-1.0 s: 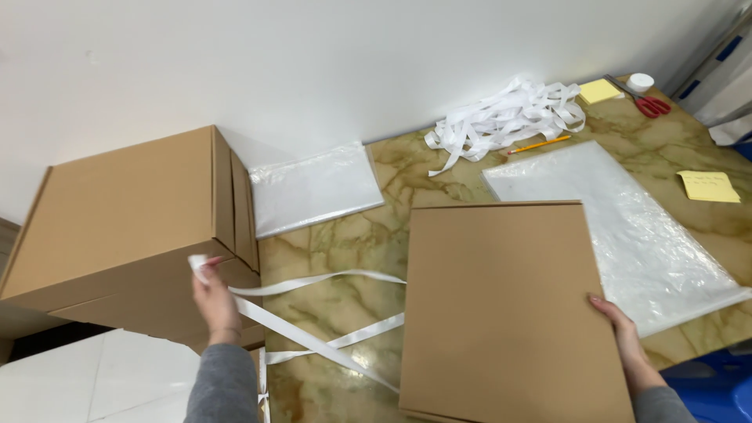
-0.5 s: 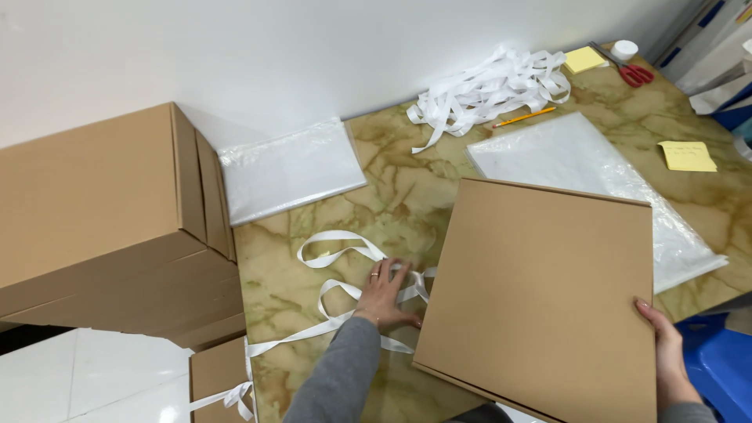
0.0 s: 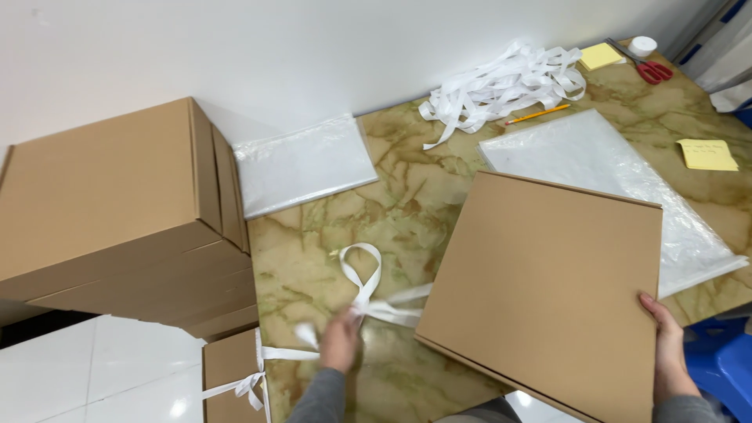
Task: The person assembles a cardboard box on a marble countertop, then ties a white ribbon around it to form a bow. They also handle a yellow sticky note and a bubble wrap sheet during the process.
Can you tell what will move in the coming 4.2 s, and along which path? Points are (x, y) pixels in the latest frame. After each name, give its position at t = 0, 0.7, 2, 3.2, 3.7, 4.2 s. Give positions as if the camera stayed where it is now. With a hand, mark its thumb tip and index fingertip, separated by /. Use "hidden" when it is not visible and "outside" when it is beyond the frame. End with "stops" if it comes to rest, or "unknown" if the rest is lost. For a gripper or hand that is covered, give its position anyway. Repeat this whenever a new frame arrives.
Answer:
flat brown cardboard box: (548, 293) (443, 260) (373, 290) stops
long white ribbon: (364, 301) (331, 185) (634, 184) (551, 67) (520, 76) (510, 113)
left hand: (349, 315)/(354, 312) (305, 135)/(282, 128) (427, 183)/(435, 177) (540, 49)/(535, 41) (487, 98)/(474, 87) (504, 120)/(496, 118)
right hand: (643, 295)/(633, 289) (487, 309)/(477, 320) (607, 202)/(603, 198) (549, 89)/(539, 90) (553, 66)/(544, 55) (595, 88)/(587, 86)

